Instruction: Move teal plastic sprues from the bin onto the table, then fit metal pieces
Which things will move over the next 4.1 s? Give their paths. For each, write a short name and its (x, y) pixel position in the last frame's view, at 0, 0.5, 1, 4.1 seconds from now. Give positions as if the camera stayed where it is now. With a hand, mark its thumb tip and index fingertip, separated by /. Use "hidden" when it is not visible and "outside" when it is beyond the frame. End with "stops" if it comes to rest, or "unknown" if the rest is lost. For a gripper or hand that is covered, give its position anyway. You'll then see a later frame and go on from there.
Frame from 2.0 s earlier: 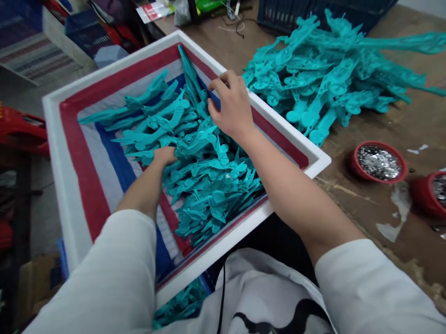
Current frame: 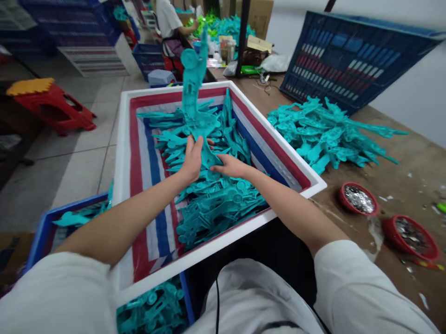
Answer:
bunch of teal plastic sprues: (196, 116) (335, 122) hidden hidden
right hand: (204, 168)/(207, 165) (286, 116)/(304, 112) (250, 135)/(249, 129) (228, 167)/(228, 157)

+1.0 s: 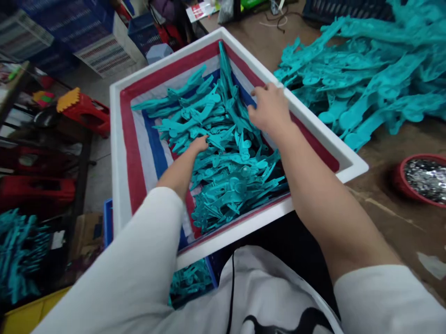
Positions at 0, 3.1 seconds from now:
right hand: (249, 107)/(249, 98) (227, 154)/(229, 141)

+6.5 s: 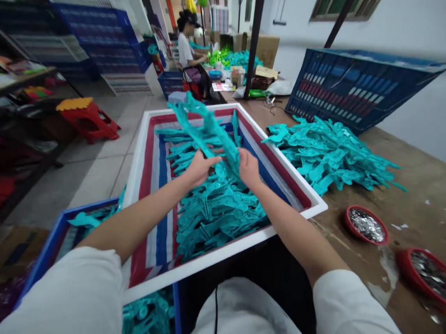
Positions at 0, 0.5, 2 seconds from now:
right hand: (237, 148)/(229, 145) (221, 194)/(227, 196) (288, 145)/(288, 128)

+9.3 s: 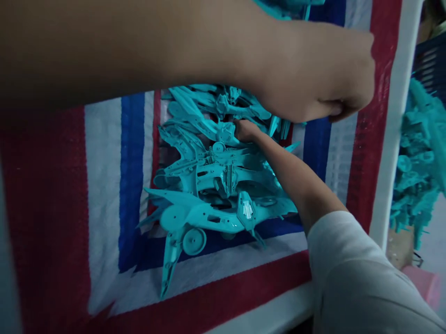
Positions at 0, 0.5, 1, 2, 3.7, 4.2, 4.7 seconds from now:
teal plastic sprue: hidden hidden hidden (325, 106) (389, 7) outside outside
teal plastic sprue: hidden hidden hidden hidden (438, 49) (279, 124) (208, 196)
left hand: (331, 105)/(329, 115) (314, 108)/(321, 113) (391, 146)/(394, 141) (411, 155)/(359, 86) (354, 91)/(348, 82) unknown
right hand: (230, 136)/(232, 126) (228, 138)/(224, 125) (432, 33)/(431, 22) (373, 115)/(352, 91) (403, 87)/(386, 82) (282, 163)/(287, 171) (196, 210)/(216, 216)

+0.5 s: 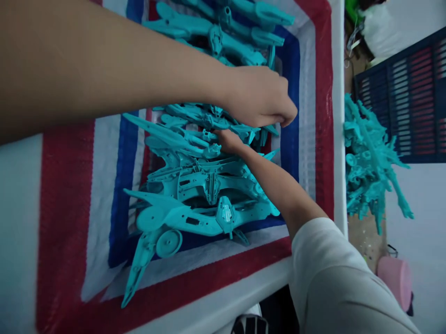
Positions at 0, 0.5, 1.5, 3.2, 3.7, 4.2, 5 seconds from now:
teal plastic sprue: hidden hidden (281, 118) (302, 63) (307, 53) (311, 44) (306, 56)
teal plastic sprue: hidden hidden hidden (339, 57) (354, 77) (367, 95) (351, 108)
teal plastic sprue: hidden hidden hidden (342, 84) (256, 132) (198, 195) (224, 207)
left hand: (276, 119)/(284, 123) (310, 139)/(318, 138) (324, 145)/(304, 104) (294, 108)/(294, 102) unknown
right hand: (215, 146)/(211, 135) (334, 75)/(337, 68) (309, 123)/(303, 107) (321, 106)/(319, 102) (261, 164)/(266, 171) (187, 208)/(205, 215) (254, 216)/(247, 209)

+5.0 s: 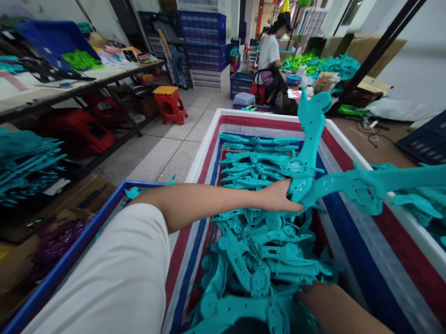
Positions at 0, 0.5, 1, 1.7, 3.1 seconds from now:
teal plastic sprue: (305, 165) (305, 166) (302, 167) (303, 175) (308, 179)
teal plastic sprue: (364, 191) (368, 195) (371, 189) (422, 171) outside
left hand: (308, 214)/(311, 183) (305, 215)/(311, 186) (312, 217)/(310, 188) (308, 222)/(304, 206) (315, 226)/(306, 207)

